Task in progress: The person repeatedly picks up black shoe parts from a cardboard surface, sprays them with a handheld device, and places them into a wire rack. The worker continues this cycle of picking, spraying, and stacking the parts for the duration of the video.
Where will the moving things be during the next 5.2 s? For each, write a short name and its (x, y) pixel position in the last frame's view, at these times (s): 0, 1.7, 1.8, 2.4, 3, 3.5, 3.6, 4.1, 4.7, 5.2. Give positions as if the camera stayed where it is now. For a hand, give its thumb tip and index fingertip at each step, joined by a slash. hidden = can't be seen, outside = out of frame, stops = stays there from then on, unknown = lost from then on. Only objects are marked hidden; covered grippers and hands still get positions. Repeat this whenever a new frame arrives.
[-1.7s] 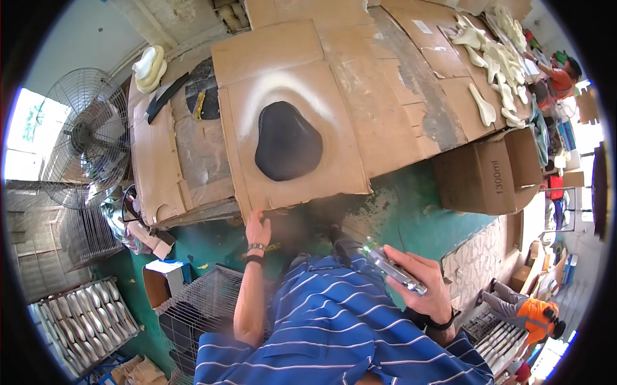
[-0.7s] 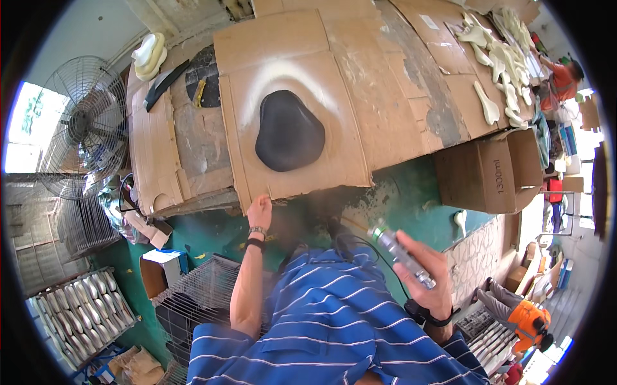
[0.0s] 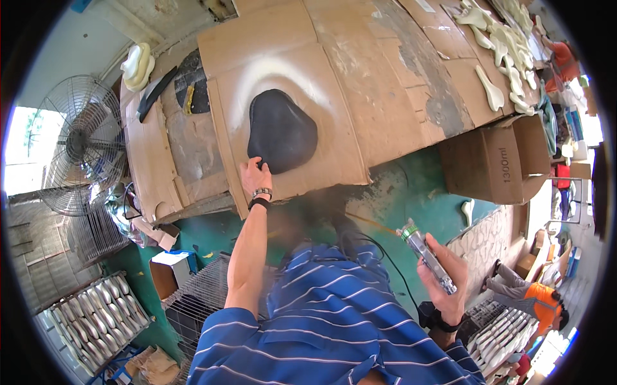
metal spray gun: (427, 257) (239, 296) (242, 300) (284, 293) (288, 340) (300, 336) (306, 327) (388, 225) (382, 231) (357, 296)
black saddle-shaped cover: (281, 132) outside outside outside outside stops
left hand: (265, 166)/(258, 160) (249, 382)/(242, 382) outside outside outside (303, 381)/(303, 384) (284, 364)/(279, 363) (306, 296)/(306, 293) (269, 257)/(268, 253) (254, 263)/(256, 261)
right hand: (420, 270)/(428, 237) (248, 304)/(232, 293) (251, 308)/(233, 297) (293, 296)/(271, 293) (298, 343)/(281, 338) (309, 338)/(288, 334) (315, 329)/(293, 323) (392, 237)/(382, 208) (381, 244)/(380, 210) (357, 303)/(356, 274)

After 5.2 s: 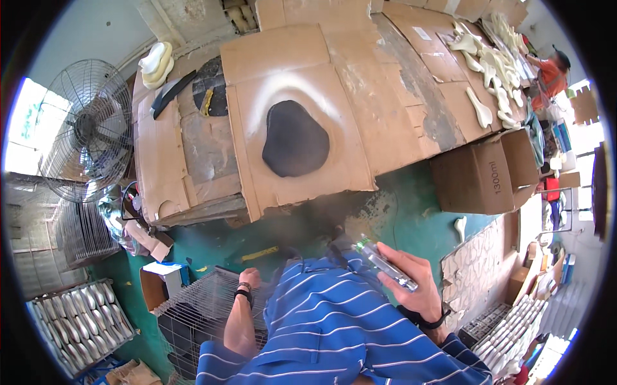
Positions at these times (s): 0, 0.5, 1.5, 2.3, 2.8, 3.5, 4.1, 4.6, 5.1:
metal spray gun: (386, 266) (399, 256) (431, 239) (380, 216) (336, 218) (303, 291) (335, 257) (400, 227) (422, 188)
black saddle-shaped cover: (295, 141) (295, 141) (299, 140) (257, 193) (264, 354) outside hidden hidden hidden
left hand: (257, 270)/(258, 269) (259, 258)/(260, 256) (272, 167)/(265, 157) (238, 215)/(232, 193) (269, 371)/(260, 366) outside (248, 330)/(239, 331) (289, 289)/(290, 288) (280, 269)/(280, 266)
right hand: (384, 275)/(384, 242) (399, 262)/(400, 231) (426, 252)/(433, 220) (384, 227)/(372, 202) (348, 223)/(322, 216) (310, 295)/(287, 288) (347, 263)/(321, 251) (398, 238)/(392, 210) (419, 198)/(418, 171)

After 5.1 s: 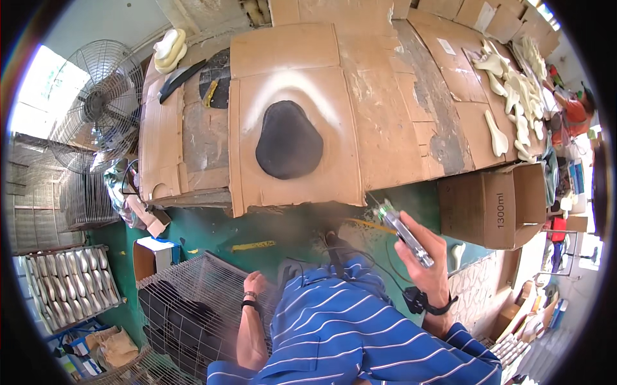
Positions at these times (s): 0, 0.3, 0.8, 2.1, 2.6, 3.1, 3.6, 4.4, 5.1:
metal spray gun: (405, 235) (392, 248) (390, 268) (402, 254) (365, 231) (270, 244) (196, 298) (237, 262) (346, 277)
black saddle-shaped cover: (288, 141) (288, 141) (288, 141) (292, 143) (243, 130) (137, 295) outside hidden hidden
left hand: (261, 273)/(262, 270) (265, 271)/(264, 268) (253, 258)/(252, 256) (266, 161)/(261, 158) (215, 146)/(216, 132) (152, 318)/(137, 302) outside (215, 269)/(213, 262) (244, 263)/(246, 261)
right hand: (400, 245)/(404, 215) (391, 260)/(388, 228) (386, 277)/(388, 244) (398, 267)/(405, 233) (364, 247)/(361, 212) (272, 257)/(259, 238) (203, 304)/(191, 294) (246, 274)/(226, 251) (344, 287)/(345, 250)

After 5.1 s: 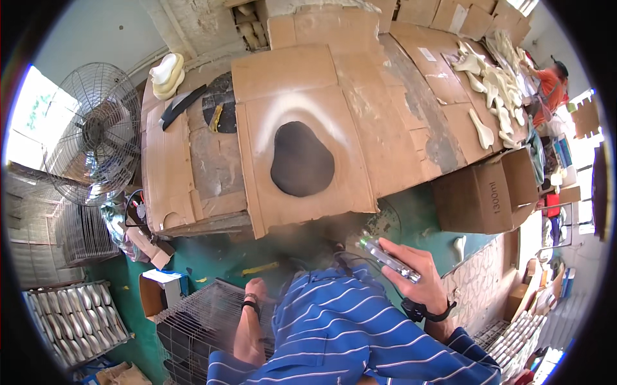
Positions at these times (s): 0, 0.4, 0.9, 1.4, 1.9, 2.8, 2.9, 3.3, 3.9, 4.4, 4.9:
metal spray gun: (389, 259) (414, 244) (412, 247) (422, 261) (434, 260) (398, 240) (388, 244) (338, 267) (247, 307) (254, 309) (374, 266)
black saddle-shaped cover: (302, 160) (302, 160) (302, 160) (302, 160) (303, 161) (273, 123) (245, 144) (169, 310) outside outside hidden
left hand: (263, 280)/(265, 279) (267, 278)/(266, 277) (264, 274)/(263, 272) (266, 266)/(265, 263) (285, 191)/(278, 186) (242, 140)/(244, 131) (218, 164)/(220, 149) (175, 330)/(165, 315) outside (223, 382)/outside (257, 278)/(252, 270)
right hand: (388, 269)/(386, 236) (410, 255)/(413, 227) (407, 257)/(412, 227) (415, 272)/(422, 241) (428, 272)/(434, 244) (397, 254)/(396, 222) (388, 255)/(383, 227) (345, 275)/(324, 258) (253, 314)/(235, 303) (259, 316)/(243, 302) (373, 276)/(371, 247)

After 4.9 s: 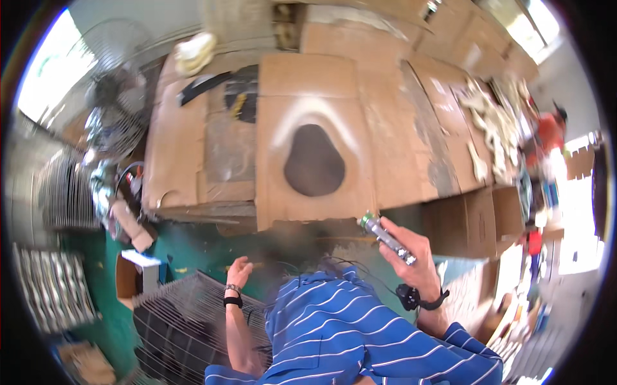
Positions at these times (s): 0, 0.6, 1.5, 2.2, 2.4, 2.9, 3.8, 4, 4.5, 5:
metal spray gun: (388, 240) (407, 235) (424, 250) (434, 252) (437, 249) (432, 238) (396, 226) (361, 240) (272, 295) (258, 308)
black saddle-shaped cover: (314, 162) (314, 162) (314, 162) (314, 162) (314, 162) (315, 162) (219, 228) (199, 310) outside outside
left hand: (251, 264)/(246, 256) (245, 277)/(247, 275) (255, 271)/(253, 270) (267, 237)/(265, 234) (288, 191)/(283, 187) (293, 171)/(287, 167) (211, 272)/(214, 254) (196, 331)/(192, 320) outside outside
right hand: (385, 250)/(387, 221) (403, 247)/(409, 216) (419, 258)/(423, 234) (426, 265)/(429, 238) (433, 259)/(437, 234) (428, 248)/(432, 223) (401, 236)/(389, 217) (366, 249)/(348, 233) (279, 303)/(259, 291) (268, 316)/(249, 304)

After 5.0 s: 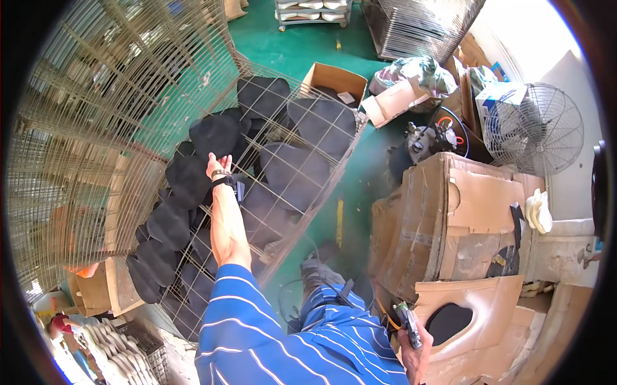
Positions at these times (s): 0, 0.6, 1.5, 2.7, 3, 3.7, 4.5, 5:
metal spray gun: (409, 324) (423, 349) outside outside outside outside outside (431, 355)
black saddle-shaped cover: (216, 137) hidden hidden hidden hidden hidden hidden (253, 160)
black saddle-shaped cover: (447, 322) (447, 322) (447, 322) (447, 322) (448, 323) (449, 325) (491, 323) (396, 216)
left hand: (209, 153)/(215, 155) (354, 196)/(351, 181) (360, 253)/(359, 253) (411, 289)/(411, 285) (436, 303)/(440, 299) (440, 303)/(445, 299) (480, 293)/(486, 296) (346, 204)/(356, 187)
right hand: (401, 333)/(410, 314) (414, 353)/(434, 338) outside outside outside outside outside (423, 358)/(436, 343)

